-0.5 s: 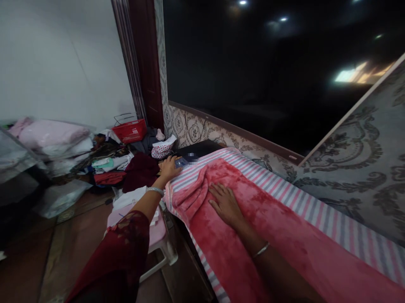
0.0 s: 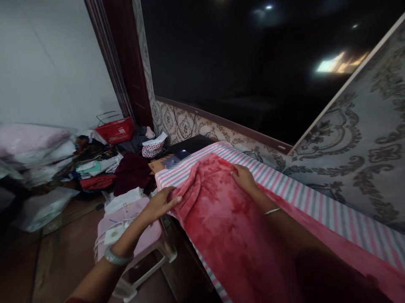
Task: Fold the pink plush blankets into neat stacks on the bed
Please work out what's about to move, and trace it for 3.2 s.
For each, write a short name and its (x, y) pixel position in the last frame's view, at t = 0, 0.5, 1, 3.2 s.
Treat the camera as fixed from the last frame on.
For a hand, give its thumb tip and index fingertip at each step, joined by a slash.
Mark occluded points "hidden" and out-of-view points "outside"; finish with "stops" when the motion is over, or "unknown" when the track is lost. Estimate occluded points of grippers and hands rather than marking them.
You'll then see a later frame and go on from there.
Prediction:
pink plush blanket: (269, 261) (258, 245) (256, 227) outside
left hand: (180, 197)/(178, 190) (175, 188)/(171, 188) (179, 166)/(175, 167) (187, 171)/(184, 162)
right hand: (232, 172)/(229, 165) (219, 163)/(221, 166) (236, 141)/(237, 142) outside/(376, 292)

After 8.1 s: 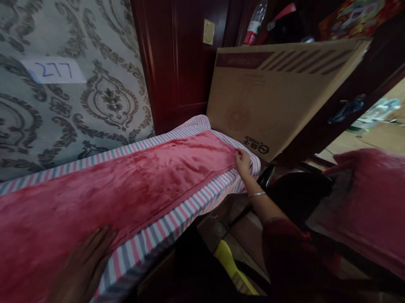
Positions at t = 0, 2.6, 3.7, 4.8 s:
pink plush blanket: (82, 210) hidden (132, 201) (144, 201)
left hand: (101, 259)/(112, 237) (194, 192)/(203, 177) (157, 147)/(153, 152) (150, 151)/(145, 157)

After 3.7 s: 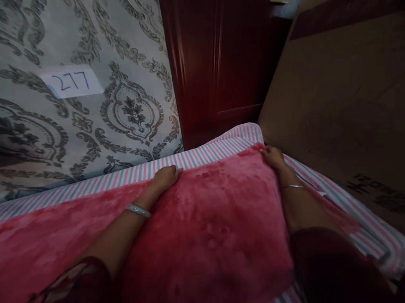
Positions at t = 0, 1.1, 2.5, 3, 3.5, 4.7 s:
pink plush blanket: (136, 248) (151, 252) (153, 253) (149, 231) (137, 214) (130, 219)
left hand: (180, 169)/(175, 174) (171, 173)/(167, 178) (170, 175)/(167, 180) unknown

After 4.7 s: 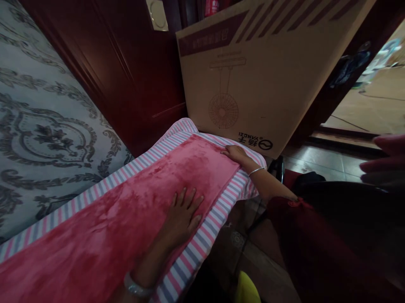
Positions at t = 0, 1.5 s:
pink plush blanket: (95, 244) (69, 271)
left hand: (197, 214)/(202, 197) (200, 218)/(208, 204)
right hand: (220, 152)/(224, 151) (207, 144)/(212, 144)

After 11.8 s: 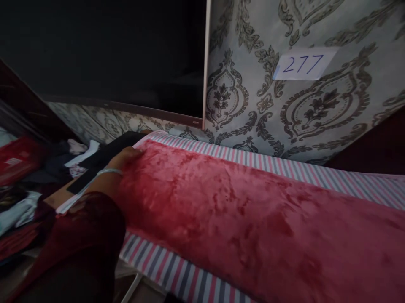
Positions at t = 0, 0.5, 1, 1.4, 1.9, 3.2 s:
pink plush blanket: (285, 231) (331, 284) (348, 302) (319, 282) stops
left hand: (142, 153)/(135, 159) (123, 176)/(110, 182) (122, 179)/(110, 171) (175, 216)/(174, 192) (176, 217)/(175, 195) unknown

